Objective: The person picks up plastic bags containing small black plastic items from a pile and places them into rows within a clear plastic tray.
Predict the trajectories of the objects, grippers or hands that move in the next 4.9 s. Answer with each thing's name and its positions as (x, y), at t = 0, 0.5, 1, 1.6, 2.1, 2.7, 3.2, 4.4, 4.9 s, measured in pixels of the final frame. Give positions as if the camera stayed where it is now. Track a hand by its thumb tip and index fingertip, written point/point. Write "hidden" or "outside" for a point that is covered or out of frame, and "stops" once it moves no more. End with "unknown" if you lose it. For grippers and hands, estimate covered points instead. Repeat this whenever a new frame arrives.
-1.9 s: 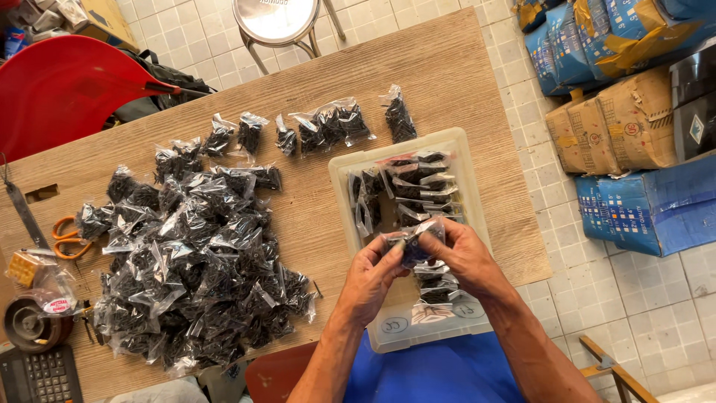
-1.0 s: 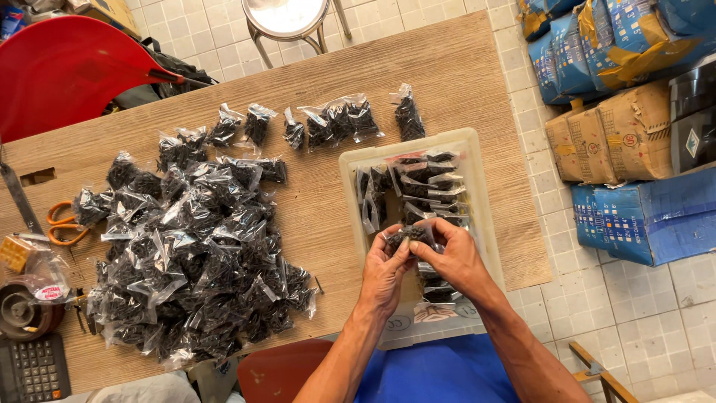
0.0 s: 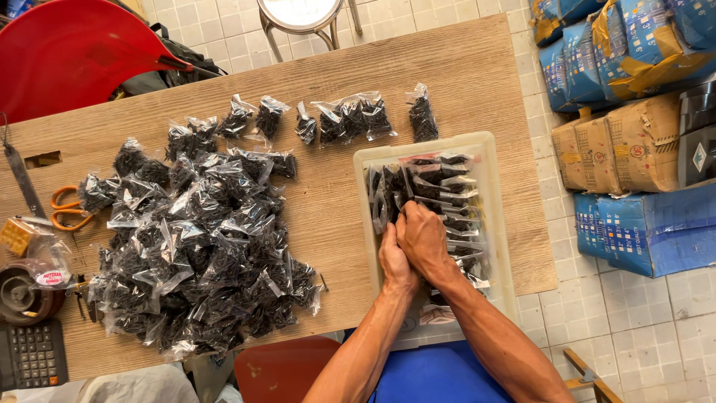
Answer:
clear bag of black parts: hidden hidden (230, 179) (366, 227) (414, 243) (416, 249) (419, 240) (436, 240) (428, 222)
left hand: (394, 218)/(398, 217) (405, 239)/(394, 229) (251, 181)/(214, 175) (377, 239)/(367, 219) (418, 273)/(398, 224) (414, 269)/(395, 224) (406, 254)/(383, 216) (412, 227)/(399, 227) (403, 214)/(406, 223)
right hand: (399, 216)/(403, 214) (404, 224)/(405, 218) (402, 236)/(401, 233) (392, 228)/(388, 213) (433, 220)/(427, 223) (433, 231)/(429, 239) (425, 246)/(423, 225) (431, 240)/(441, 233) (419, 219)/(426, 214)

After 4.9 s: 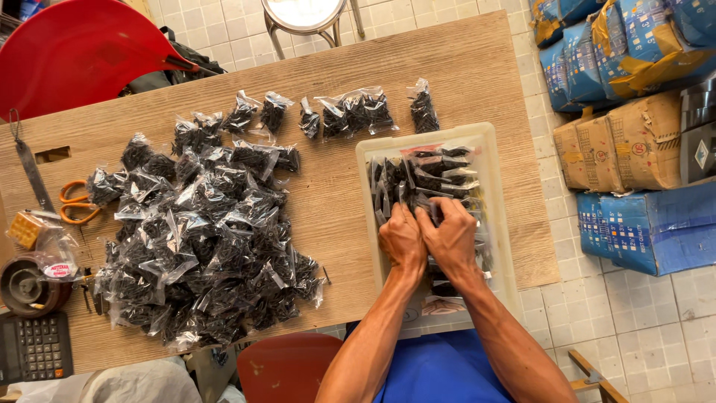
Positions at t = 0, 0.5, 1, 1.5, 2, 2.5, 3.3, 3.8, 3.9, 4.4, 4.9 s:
clear bag of black parts: (430, 213) (413, 196) (411, 194) (411, 190) (415, 192) (414, 195) (413, 194) (415, 192) (415, 192) (416, 194) (399, 232)
left hand: (405, 206)/(408, 216) (406, 215)/(404, 203) (403, 218)/(391, 201) (379, 201)/(376, 192) (377, 192)/(369, 187) (389, 184)/(378, 183) (392, 189)/(386, 185) (396, 186)/(392, 189) (398, 190)/(393, 192) (403, 193)/(392, 191) (368, 178)/(364, 177)
right hand: (421, 210)/(428, 205) (406, 199)/(420, 193) (407, 200)/(420, 191) (411, 199)/(423, 188) (411, 201)/(422, 190) (410, 201)/(417, 195) (414, 200)/(418, 197) (417, 199)/(421, 197) (417, 197)/(421, 197) (419, 197)/(423, 197) (397, 239)/(402, 240)

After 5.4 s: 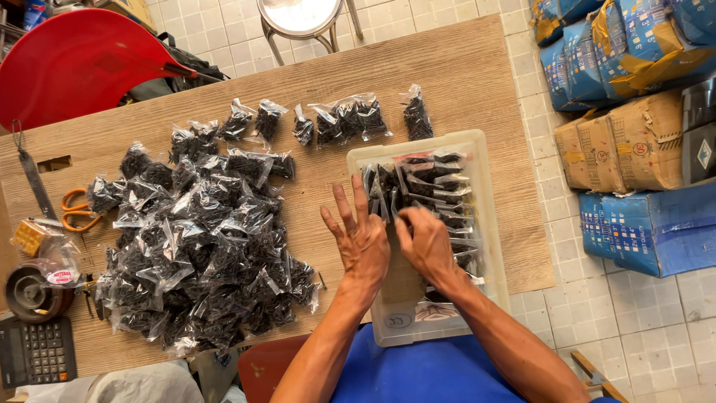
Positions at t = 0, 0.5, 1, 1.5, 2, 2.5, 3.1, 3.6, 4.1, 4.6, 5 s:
clear bag of black parts: (401, 219) (399, 209) (399, 213) (400, 222) (399, 210) (397, 212) (392, 206) (392, 206) hidden hidden hidden
clear bag of black parts: (251, 166) (251, 166) (251, 166) (251, 166) (251, 166) (251, 166) (251, 166) (245, 164) (337, 228) (429, 233) (424, 237)
left hand: (377, 219)/(371, 226) (375, 203)/(361, 197) (369, 203)/(364, 197) (379, 219)/(374, 217) (362, 228)/(356, 223) (357, 235)/(352, 230) (291, 197)/(283, 194) (255, 163)/(254, 168) (306, 228)/(298, 232) (362, 227)/(383, 221) (404, 242)/(411, 230)
right hand: (397, 224)/(397, 220) (394, 209)/(401, 208) (400, 211)/(404, 205) (397, 238)/(407, 242) (391, 265)/(391, 231) (387, 257)/(381, 230) (386, 260)/(388, 223) (376, 256)/(380, 223) (362, 237)/(358, 210) (435, 243)/(443, 205) (436, 239)/(440, 211)

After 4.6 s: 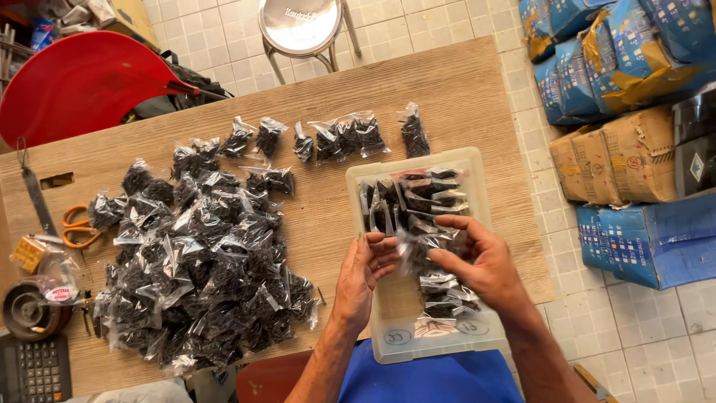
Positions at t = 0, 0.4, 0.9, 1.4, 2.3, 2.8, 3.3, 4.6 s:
clear bag of black parts: (425, 246) (420, 250) (406, 257) (406, 263) (390, 248) (388, 240) (388, 240) hidden
clear bag of black parts: hidden hidden hidden hidden hidden (255, 221) (256, 216) (401, 264)
left hand: (359, 240)/(381, 234) (401, 255)/(408, 244) (407, 265)/(398, 258) (418, 307)/(406, 266) (380, 306)/(378, 268) (258, 231)/(240, 221) (273, 227)/(249, 210) (404, 271)/(397, 252)
right hand: (432, 257)/(439, 218) (433, 252)/(436, 224) (420, 268)/(429, 236) (407, 268)/(410, 250) (377, 256)/(391, 236) (376, 272)/(389, 243) (382, 279)/(388, 247) (410, 285)/(414, 248)

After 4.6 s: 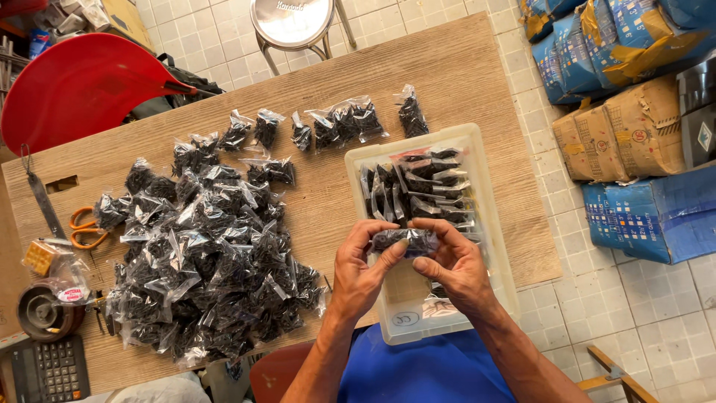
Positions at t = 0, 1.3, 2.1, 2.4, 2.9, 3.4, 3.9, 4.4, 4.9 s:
clear bag of black parts: (404, 241) (407, 261) (428, 268) (422, 254) (408, 234) (407, 232) (408, 235) (400, 231) (398, 229)
left hand: (406, 246)/(398, 229) (413, 260)/(404, 247) (405, 252)/(418, 252) (407, 254)/(406, 249) (398, 238)/(408, 235) (408, 236)/(404, 230) (404, 239)/(414, 236) (384, 226)/(396, 226) (388, 232)/(393, 238)
right hand: (414, 262)/(416, 226) (415, 262)/(414, 246) (425, 272)/(424, 261) (419, 255)/(428, 250) (406, 240)/(415, 237) (409, 240)/(418, 242) (407, 236)/(412, 219) (402, 224)/(405, 223) (403, 222)/(402, 219)

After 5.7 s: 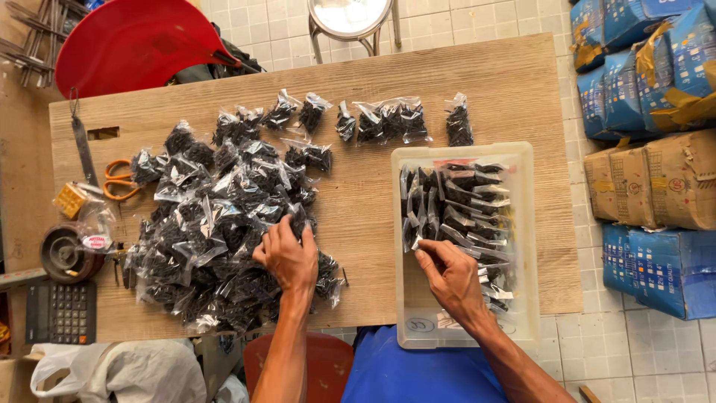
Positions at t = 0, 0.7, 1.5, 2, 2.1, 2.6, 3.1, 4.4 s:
clear bag of black parts: (293, 222) (422, 248) (454, 289) (431, 276) (425, 269) (418, 257) stops
clear bag of black parts: (326, 272) (326, 272) (326, 272) (326, 272) (326, 272) (326, 272) (336, 270) (348, 258)
left hand: (308, 227)/(293, 219) (433, 261)/(418, 232) (465, 307)/(459, 279) (435, 288)/(421, 249) (413, 273)/(401, 244) (364, 264)/(350, 247) (358, 261)/(344, 247) (356, 272)/(340, 257)
right hand: (419, 250)/(416, 245) (430, 272)/(436, 255) (468, 288)/(467, 289) (436, 279)/(446, 287) (426, 274)/(433, 278) (413, 269)/(415, 266) (412, 273)/(412, 265) (414, 280)/(415, 248)

